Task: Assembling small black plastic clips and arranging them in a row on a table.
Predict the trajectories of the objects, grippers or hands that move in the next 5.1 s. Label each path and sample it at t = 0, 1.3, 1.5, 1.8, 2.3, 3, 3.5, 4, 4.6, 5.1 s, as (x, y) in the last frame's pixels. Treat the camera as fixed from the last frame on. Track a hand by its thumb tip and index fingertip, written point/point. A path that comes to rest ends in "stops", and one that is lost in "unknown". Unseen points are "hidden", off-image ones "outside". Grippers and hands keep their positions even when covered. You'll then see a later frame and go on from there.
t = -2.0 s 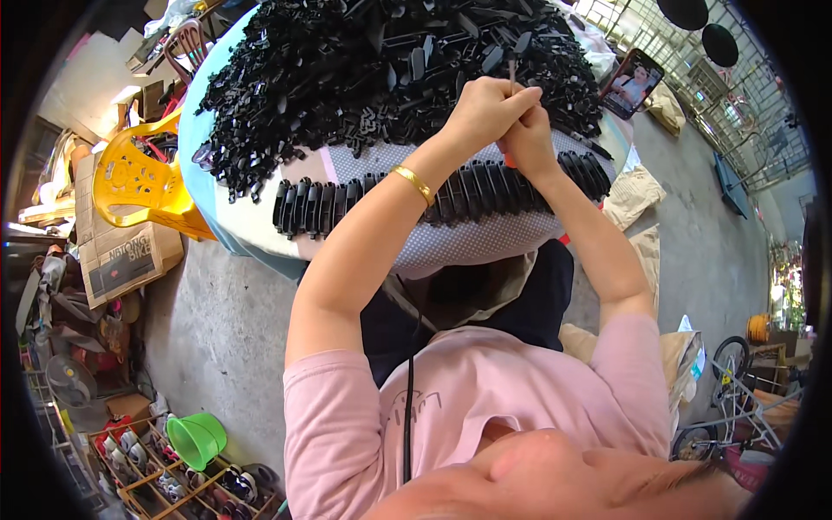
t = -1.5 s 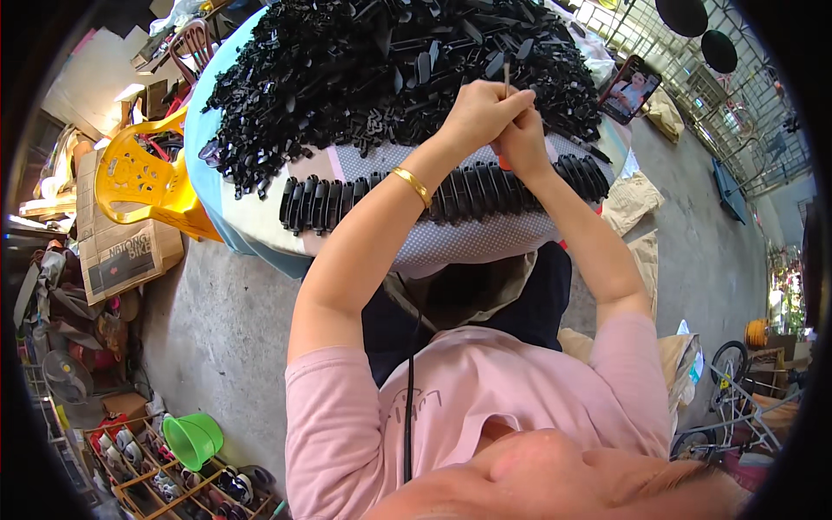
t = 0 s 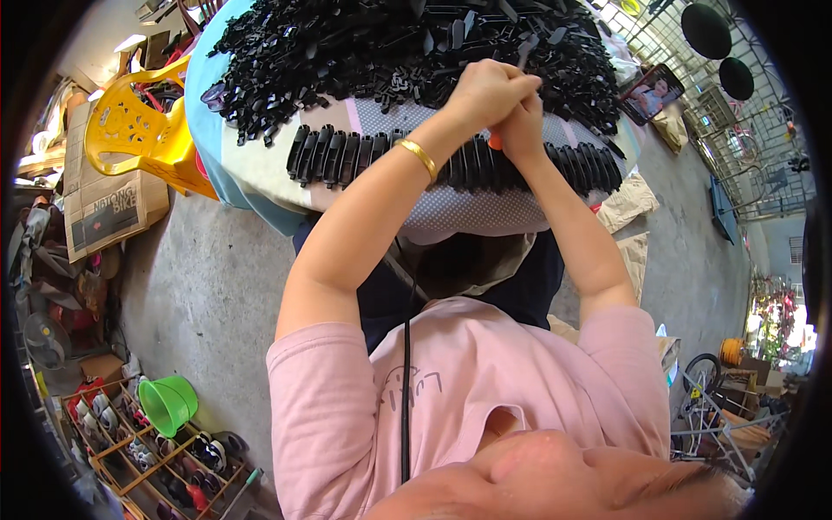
orange-handled screwdriver: (507, 104) (472, 91) (469, 85) (455, 87) (445, 83) (410, 86) (396, 84) (374, 59) (364, 79) (347, 88)
left hand: (534, 81)/(521, 93) (494, 74)/(488, 85) (491, 67)/(481, 84) (476, 67)/(469, 82) (464, 62)/(458, 75) (431, 59)/(427, 75) (421, 57)/(419, 71) (397, 60)/(401, 72) (384, 61)/(387, 74) (366, 63)/(371, 75)
right hand: (497, 83)/(487, 87) (459, 78)/(453, 99) (451, 75)/(447, 90) (441, 76)/(436, 94) (428, 75)/(423, 93) (393, 74)/(391, 91) (385, 73)/(380, 93) (368, 78)/(367, 98) (352, 83)/(349, 101) (337, 82)/(337, 104)

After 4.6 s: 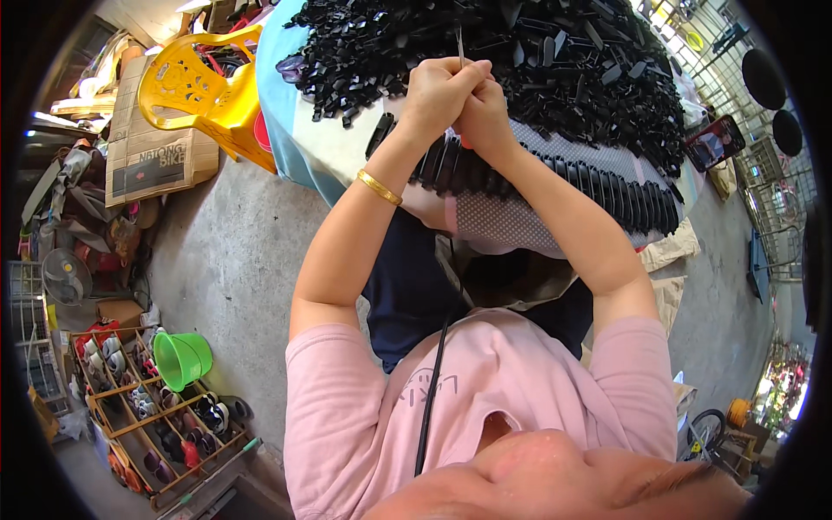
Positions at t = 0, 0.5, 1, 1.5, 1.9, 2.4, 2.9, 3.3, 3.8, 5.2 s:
orange-handled screwdriver: (462, 81) (446, 86) (426, 74) (418, 76) (394, 48) (370, 54) (363, 48) (392, 48) (516, 69) (516, 69)
left hand: (480, 65)/(479, 79) (463, 64)/(463, 76) (441, 61)/(446, 75) (431, 50)/(433, 63) (411, 44)/(418, 56) (390, 48)/(399, 59) (379, 43)/(387, 54) (349, 55)/(352, 37) (590, 249)/(597, 198) (519, 325)/(538, 310)
right hand: (445, 81)/(439, 99) (430, 78)/(426, 100) (412, 74)/(411, 99) (398, 65)/(396, 88) (382, 64)/(380, 83) (361, 71)/(360, 91) (350, 68)/(348, 82) (389, 59)/(398, 59) (669, 149)/(670, 142) (563, 284)/(567, 273)

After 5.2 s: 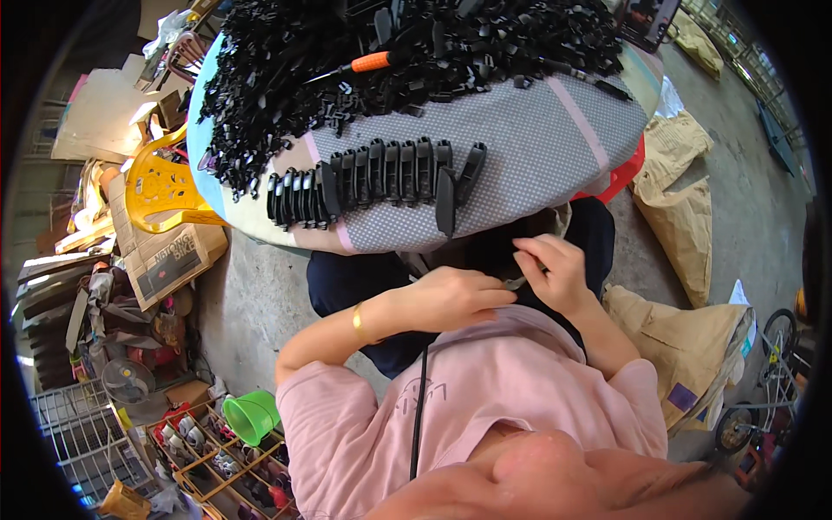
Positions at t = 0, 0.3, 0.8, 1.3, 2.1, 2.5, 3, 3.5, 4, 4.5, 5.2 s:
row of black clips: (390, 173) (386, 167) (433, 189) (515, 244) hidden hidden hidden hidden hidden hidden hidden
small bunch of black clips: (294, 198) (294, 198) (294, 198) (294, 198) (294, 196) (322, 189) (460, 240) hidden hidden hidden hidden
pile of black plastic parts: (390, 45) (390, 45) (390, 45) (390, 45) (390, 45) (390, 45) (390, 45) (390, 45) (390, 45) (390, 45) (394, 9)
left hand: (480, 316)/(497, 294) (364, 169)/(335, 146) (434, 205)/(416, 168) (502, 274)/(508, 247) (288, 198)/(258, 178) (355, 197)/(312, 163) (454, 273)/(472, 245) (508, 295)/(525, 268) (432, 100)/(385, 74) (460, 97)/(412, 56) (453, 102)/(416, 56)
right hand: (515, 258)/(516, 243) (410, 225)/(406, 151) (456, 239)/(452, 191) (509, 269)/(518, 241) (600, 215)/(603, 214) (594, 218)/(600, 211) (615, 189)/(617, 179) (557, 83)/(555, 63) outside outside outside

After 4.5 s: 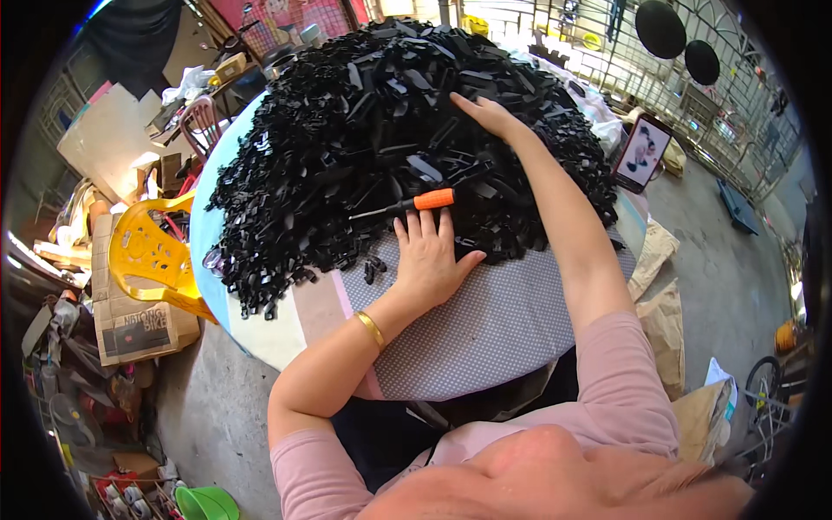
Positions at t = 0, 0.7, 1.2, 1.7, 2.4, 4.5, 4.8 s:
pile of black plastic parts: (410, 143) (419, 148) (411, 156) (420, 142) (426, 146) (438, 153) (438, 153)
black plastic clip: hidden hidden hidden hidden hidden (457, 240) (469, 264)
left hand: (478, 254)/(438, 207) (473, 260)/(443, 209) (481, 271)/(451, 221) (483, 264)/(456, 213) (506, 280)/(467, 225) (451, 238)/(452, 229) (464, 255)/(472, 231)
right hand: (454, 98)/(470, 105) (389, 125)/(406, 121) (528, 91)/(547, 98) (469, 88)/(469, 98) (463, 139)/(458, 99) (501, 242)/(498, 232) (499, 252)/(493, 241)

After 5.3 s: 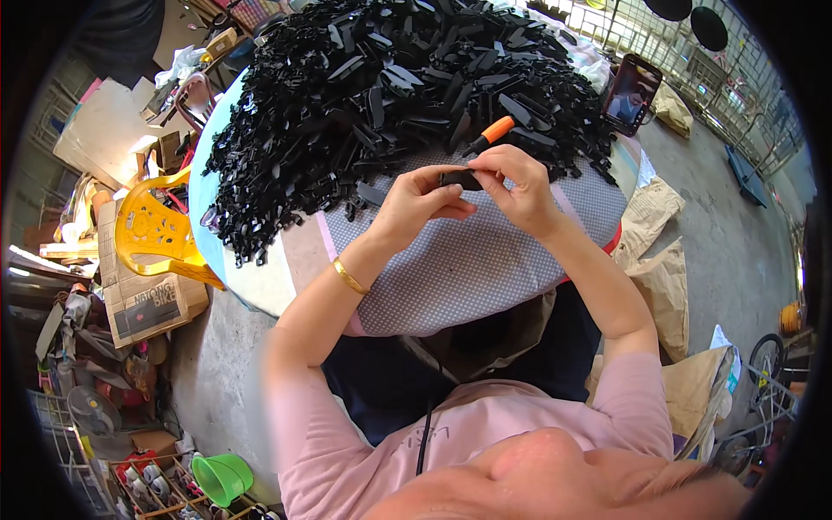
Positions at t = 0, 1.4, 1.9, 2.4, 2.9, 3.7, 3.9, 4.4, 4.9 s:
black plastic clip: (460, 179) (456, 188) (464, 243) stops
black plastic clip: (372, 194) (372, 194) (379, 201) (436, 174) (439, 176) (442, 178) (443, 179) (447, 179) (436, 175)
left hand: (458, 190)/(466, 173) (449, 176)/(447, 166) (372, 215)/(377, 188) (432, 169)/(434, 159) (431, 164)/(445, 158) unknown
right hand: (479, 174)/(474, 164) (456, 207)/(457, 172) (453, 250)/(456, 223) (539, 175)/(538, 159) (505, 137)/(498, 122) (453, 151)/(459, 144) (456, 145)/(457, 142) (456, 158)/(454, 146) (437, 183)/(435, 155)

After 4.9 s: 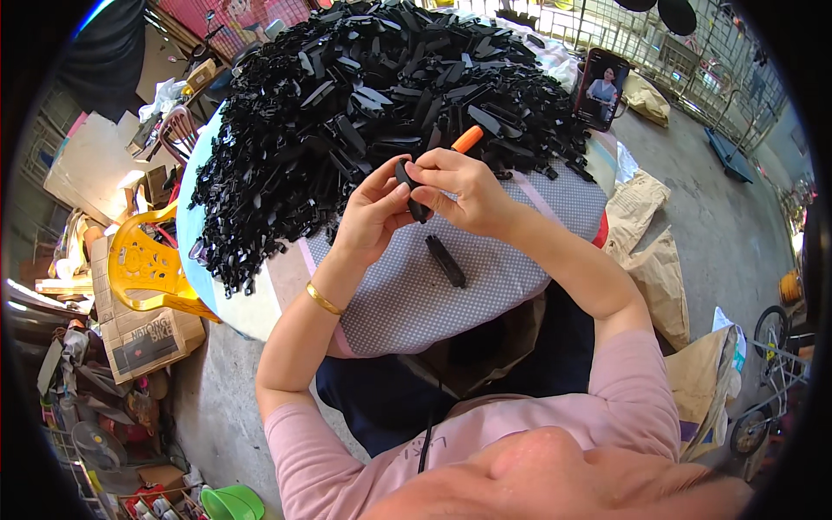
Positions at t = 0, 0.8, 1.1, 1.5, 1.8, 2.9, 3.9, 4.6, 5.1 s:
black plastic clip: (412, 191) (454, 249) stops
black plastic clip: hidden hidden (349, 164) (373, 161) (392, 171) (420, 188) (412, 184) (467, 247) (468, 252)
black plastic clip: hidden hidden hidden hidden hidden hidden hidden (377, 199) (401, 189)
left hand: (403, 184)/(408, 158) (335, 175)/(344, 150) (342, 173)/(344, 154) (367, 157)/(367, 145) (383, 168)/(388, 153) (401, 173)/(415, 162) (396, 176)/(409, 158) (374, 215)/(371, 192) (402, 198)/(393, 186)
right hand: (413, 198)/(409, 171) (444, 261)/(451, 231) (426, 267)/(447, 240) (471, 174)/(471, 160) (476, 179)/(474, 164) (430, 164)/(430, 156) (408, 204)/(409, 165) (460, 250)/(457, 226) (499, 162)/(496, 154)

